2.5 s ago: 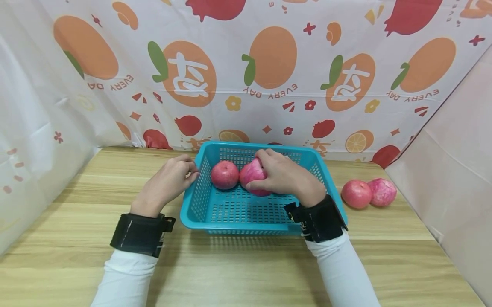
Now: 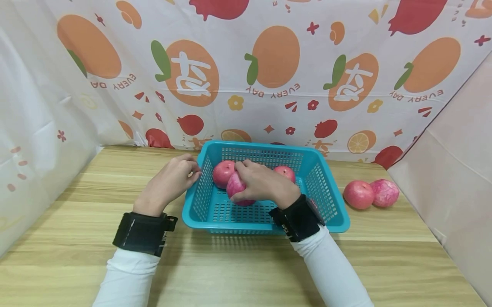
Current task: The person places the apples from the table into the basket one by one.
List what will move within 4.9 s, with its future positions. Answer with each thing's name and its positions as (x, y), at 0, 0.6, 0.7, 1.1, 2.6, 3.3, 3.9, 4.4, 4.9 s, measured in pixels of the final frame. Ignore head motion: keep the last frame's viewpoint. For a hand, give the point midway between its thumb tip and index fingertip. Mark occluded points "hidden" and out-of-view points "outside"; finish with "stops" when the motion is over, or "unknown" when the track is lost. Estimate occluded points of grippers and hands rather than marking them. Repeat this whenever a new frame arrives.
mottled magenta apple: (242, 188) (238, 189) (237, 189) (235, 192) (228, 199) (227, 202) (226, 207) stops
right hand: (219, 183) (214, 189) (213, 191) (211, 194) (208, 201) stops

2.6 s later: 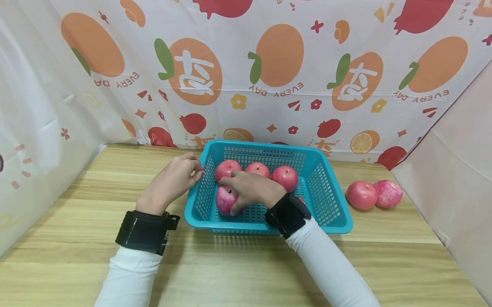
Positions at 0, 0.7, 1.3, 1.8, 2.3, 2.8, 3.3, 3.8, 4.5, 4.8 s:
right hand: (210, 200) (209, 201) (210, 202) (209, 202) (208, 203) (209, 197) (216, 186) (225, 182) (235, 174) (241, 173)

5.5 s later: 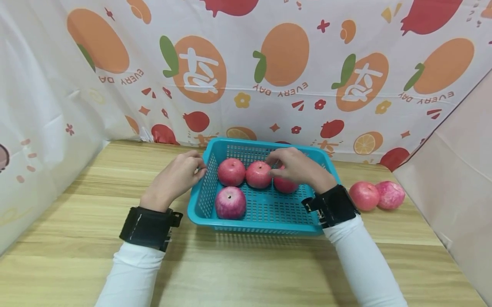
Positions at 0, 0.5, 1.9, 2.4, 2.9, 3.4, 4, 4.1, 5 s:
right hand: (253, 170) (263, 166) (288, 169) (295, 169) (308, 165) (314, 165) (322, 166) (322, 166) (335, 170)

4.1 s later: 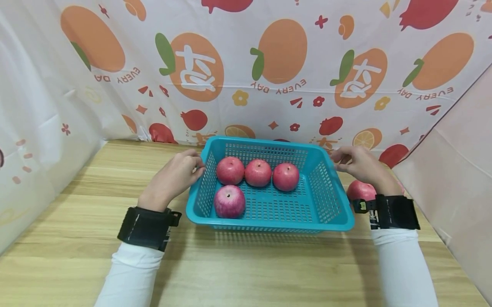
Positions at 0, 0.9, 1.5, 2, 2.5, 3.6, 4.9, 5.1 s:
right hand: (321, 164) (334, 168) (338, 172) (344, 174) (347, 176) (344, 183) (338, 192) (338, 192)

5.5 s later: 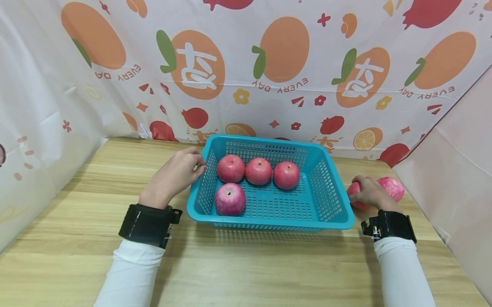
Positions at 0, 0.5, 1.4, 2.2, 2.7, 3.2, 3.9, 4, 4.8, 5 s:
smooth red apple: (361, 194) (361, 194) (360, 189) (359, 182) (358, 178) (358, 175) (356, 174) (357, 173) stops
right hand: (338, 191) (340, 190) (341, 184) (340, 175) (340, 170) (340, 167) (339, 164) stops

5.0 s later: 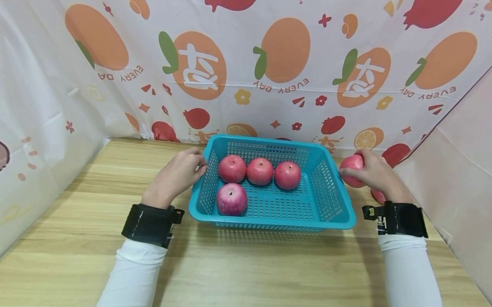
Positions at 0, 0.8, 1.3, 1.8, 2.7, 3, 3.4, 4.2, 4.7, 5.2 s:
smooth red apple: (354, 171) (353, 168) (350, 167) (348, 166) (344, 165) (342, 164) (340, 164) (334, 163) (329, 163) (325, 163)
right hand: (336, 162) (334, 159) (332, 159) (330, 159) (324, 158) (321, 159) (321, 158) (314, 157) (308, 157) (303, 158)

